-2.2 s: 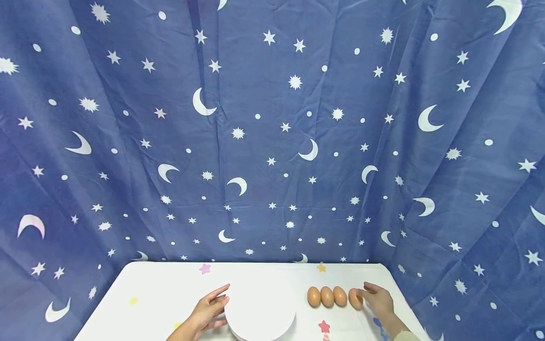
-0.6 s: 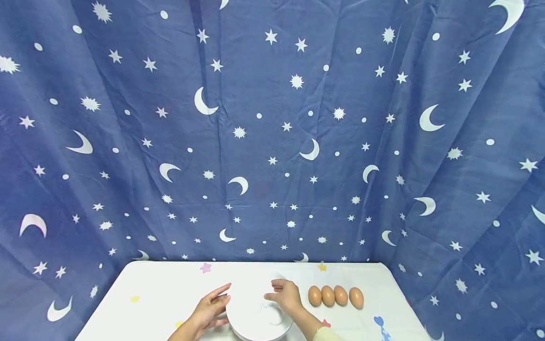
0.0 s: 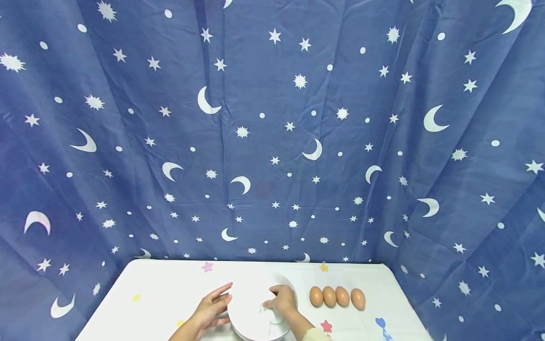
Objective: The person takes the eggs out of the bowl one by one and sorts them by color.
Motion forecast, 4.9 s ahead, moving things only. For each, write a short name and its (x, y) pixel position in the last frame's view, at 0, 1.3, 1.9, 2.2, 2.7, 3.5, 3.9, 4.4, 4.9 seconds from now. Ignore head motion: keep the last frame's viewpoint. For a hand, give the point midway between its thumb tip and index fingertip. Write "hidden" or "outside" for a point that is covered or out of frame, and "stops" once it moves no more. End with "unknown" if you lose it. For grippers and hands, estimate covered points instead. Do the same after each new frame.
white egg: hidden (266, 298) (269, 297) (273, 298) (287, 299) (306, 303) (316, 311) (320, 317) (321, 321)
right hand: (266, 297) (262, 296) (266, 289) (271, 290) (285, 292) (303, 299) (316, 305) (320, 311) (320, 315)

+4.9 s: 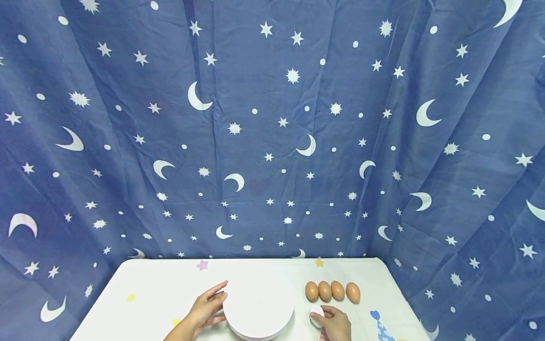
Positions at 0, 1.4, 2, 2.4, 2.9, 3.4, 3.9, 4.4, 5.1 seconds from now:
right hand: (316, 310) (309, 294) (263, 301) (257, 307) (257, 311) (256, 312) (255, 312) (255, 314) (258, 306)

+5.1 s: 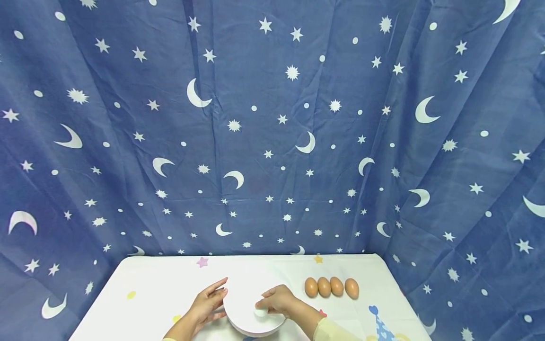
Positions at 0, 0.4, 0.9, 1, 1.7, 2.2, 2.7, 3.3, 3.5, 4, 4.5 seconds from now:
white egg: (261, 309) (271, 302) (304, 288) (311, 289) (326, 308) (325, 313) stops
right hand: (258, 302) (270, 295) (302, 286) (309, 288) (323, 306) (322, 310) (323, 311) (318, 286) (304, 283) (274, 287) (266, 292)

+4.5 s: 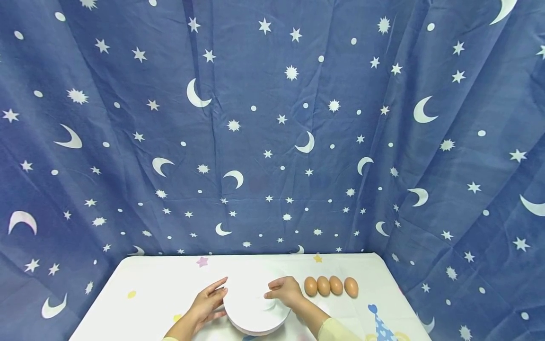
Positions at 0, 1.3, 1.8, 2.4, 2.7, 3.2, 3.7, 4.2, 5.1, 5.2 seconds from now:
white egg: hidden hidden (260, 304) (261, 305) (262, 305) (278, 298) (305, 288) (328, 294) (339, 311) (339, 311)
right hand: (266, 292) (258, 304) (256, 305) (259, 301) (261, 299) (276, 292) (304, 287) (327, 293) (336, 307) (336, 308)

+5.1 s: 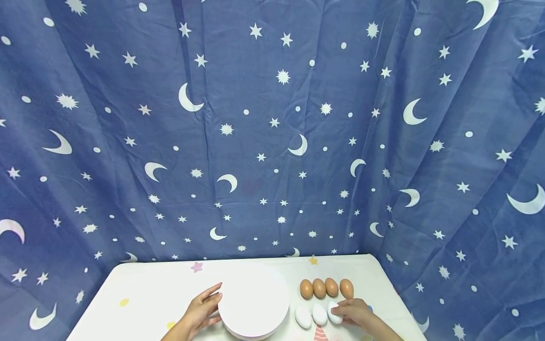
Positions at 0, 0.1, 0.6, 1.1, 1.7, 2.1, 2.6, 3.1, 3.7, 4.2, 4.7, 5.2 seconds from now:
white egg: hidden hidden hidden hidden hidden (249, 300) (249, 300) (248, 301) (248, 303) (251, 304) (255, 304) (266, 296)
right hand: (332, 309) (332, 310) (333, 309) (326, 289) (265, 284) (256, 292) (249, 292) (248, 293) (248, 294) (249, 299) (253, 298) (266, 291)

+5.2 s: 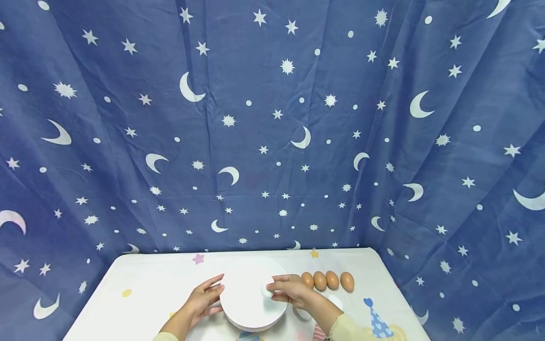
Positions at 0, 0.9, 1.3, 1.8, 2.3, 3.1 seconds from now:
white egg: (267, 289) (336, 280) (351, 289) (353, 300) (352, 303) hidden
right hand: (268, 284) (336, 277) (349, 287) (352, 297) (351, 300) unknown

